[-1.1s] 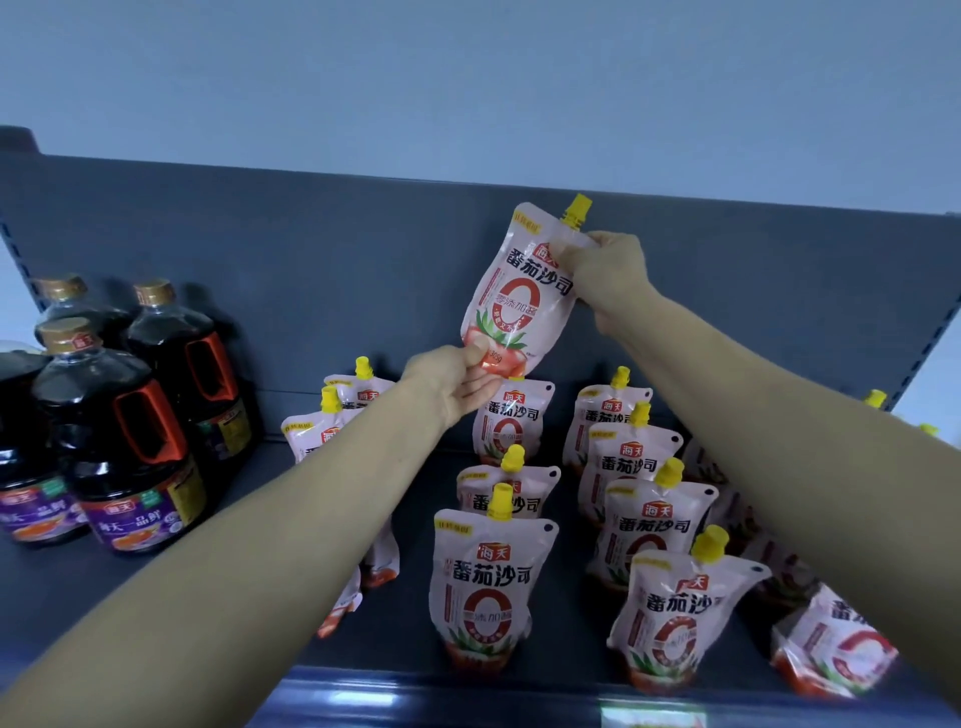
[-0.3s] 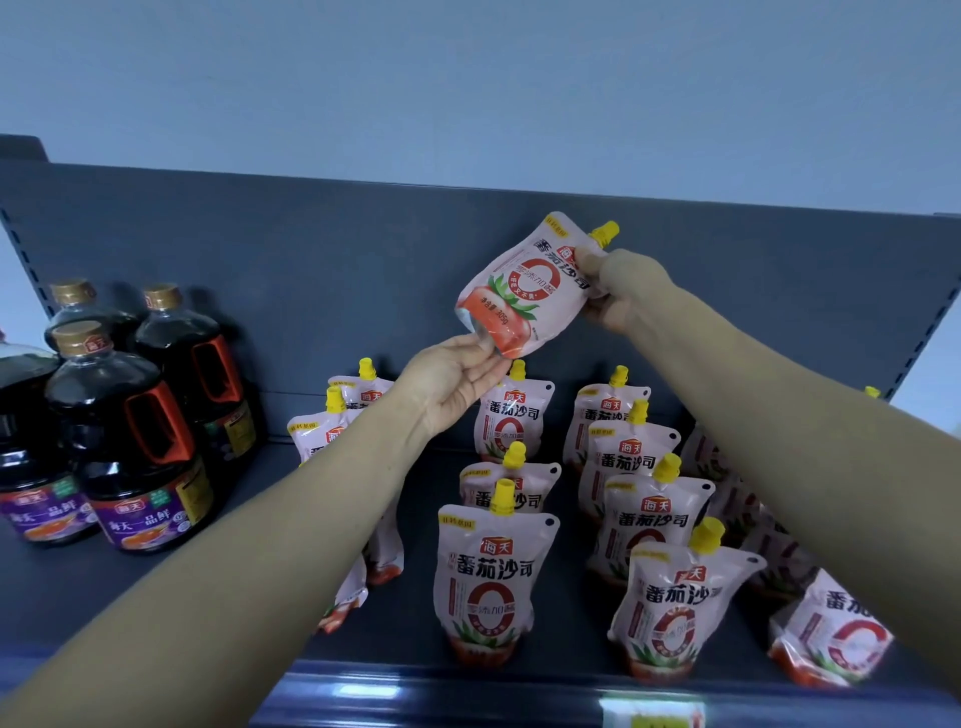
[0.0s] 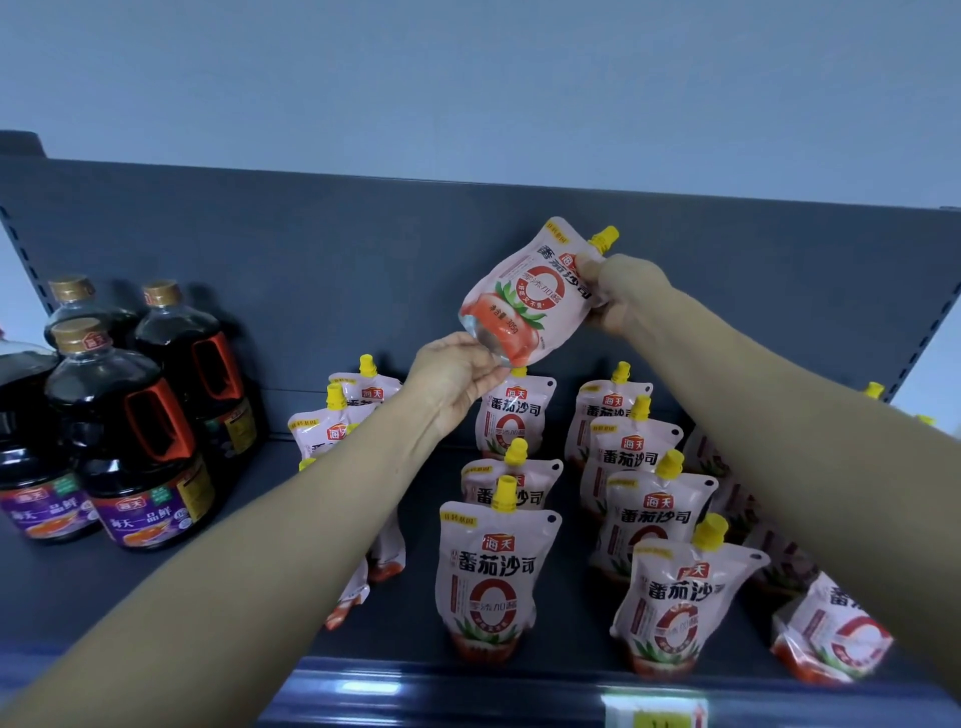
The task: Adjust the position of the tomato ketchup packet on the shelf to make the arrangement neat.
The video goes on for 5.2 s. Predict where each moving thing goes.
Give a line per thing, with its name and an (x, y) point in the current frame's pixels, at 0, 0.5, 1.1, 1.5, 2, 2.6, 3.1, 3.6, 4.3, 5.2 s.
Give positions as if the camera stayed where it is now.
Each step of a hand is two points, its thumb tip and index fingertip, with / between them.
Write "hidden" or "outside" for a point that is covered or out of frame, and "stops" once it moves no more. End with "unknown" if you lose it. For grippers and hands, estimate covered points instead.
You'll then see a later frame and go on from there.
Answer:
pink ketchup pouch with yellow cap: (533, 294) (527, 301) (506, 392) stops
pink ketchup pouch with yellow cap: (514, 413) (514, 413) (498, 434) (515, 437) (516, 435) (498, 451) stops
pink ketchup pouch with yellow cap: (510, 485) (510, 485) (510, 485) (510, 485) (510, 485) (510, 485) (524, 484) (525, 491) (502, 503) (502, 503)
pink ketchup pouch with yellow cap: (348, 590) (348, 590) (348, 590) (348, 590) (348, 590) (348, 590) (348, 590) (348, 590) (348, 590) (292, 581)
pink ketchup pouch with yellow cap: (387, 543) (387, 543) (387, 543) (387, 543) (387, 543) (387, 543) (387, 543) (387, 543) (387, 543) (314, 479)
left hand: (498, 364)/(498, 342) (487, 370)/(493, 356) (469, 408)/(473, 405) (480, 411)/(493, 420) (484, 423)/(496, 424) (477, 391)/(488, 387) (499, 534)/(493, 526) (495, 551)/(494, 565) (352, 432)/(358, 425) (293, 536)/(310, 529)
right hand: (571, 262)/(571, 271) (558, 264)/(557, 271) (505, 413)/(518, 411) (526, 430)/(538, 427) (538, 440)/(549, 435) (558, 391)/(550, 395) (517, 481)/(537, 470) (519, 483)/(531, 474) (418, 434)/(410, 427) (344, 460)/(347, 445)

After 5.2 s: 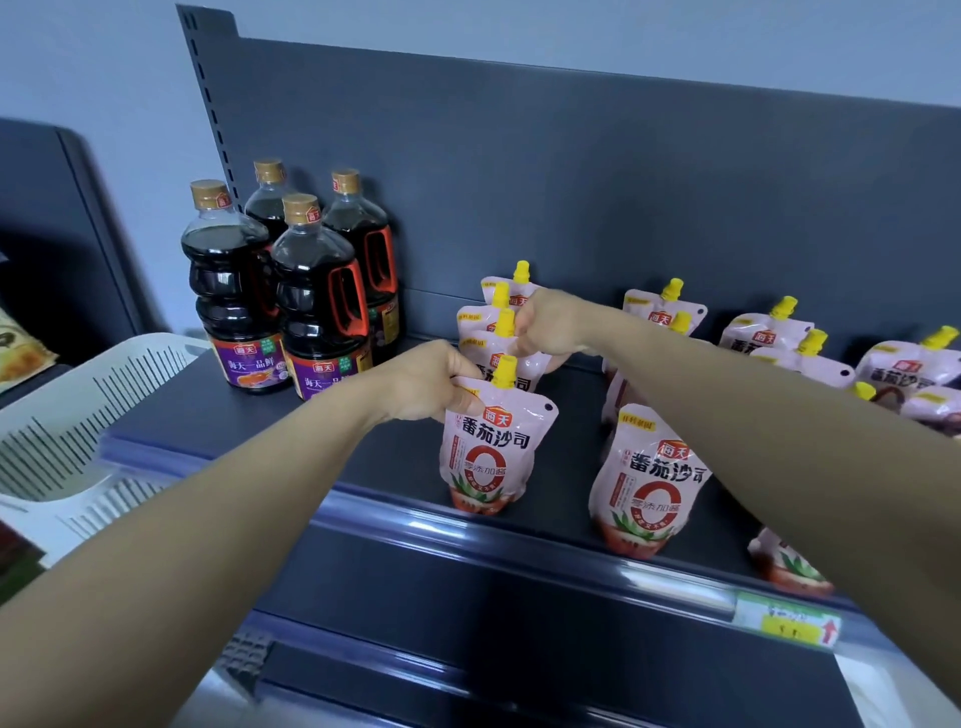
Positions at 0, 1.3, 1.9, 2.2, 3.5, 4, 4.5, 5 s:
pink ketchup pouch with yellow cap: (482, 321) (504, 324) (515, 325) stops
left hand: (478, 410)/(487, 408) (484, 330)/(490, 324) (500, 322)/(504, 321) (497, 325)/(508, 321) (480, 292)/(477, 287) (491, 411)/(500, 410) (509, 396)/(510, 398) (655, 426)/(659, 401)
right hand: (515, 353)/(518, 340) (534, 304)/(549, 305) (555, 297)/(561, 293) (548, 296)/(551, 294) (565, 290)/(563, 297) (522, 364)/(537, 361) (555, 330)/(544, 328) (726, 376)/(724, 358)

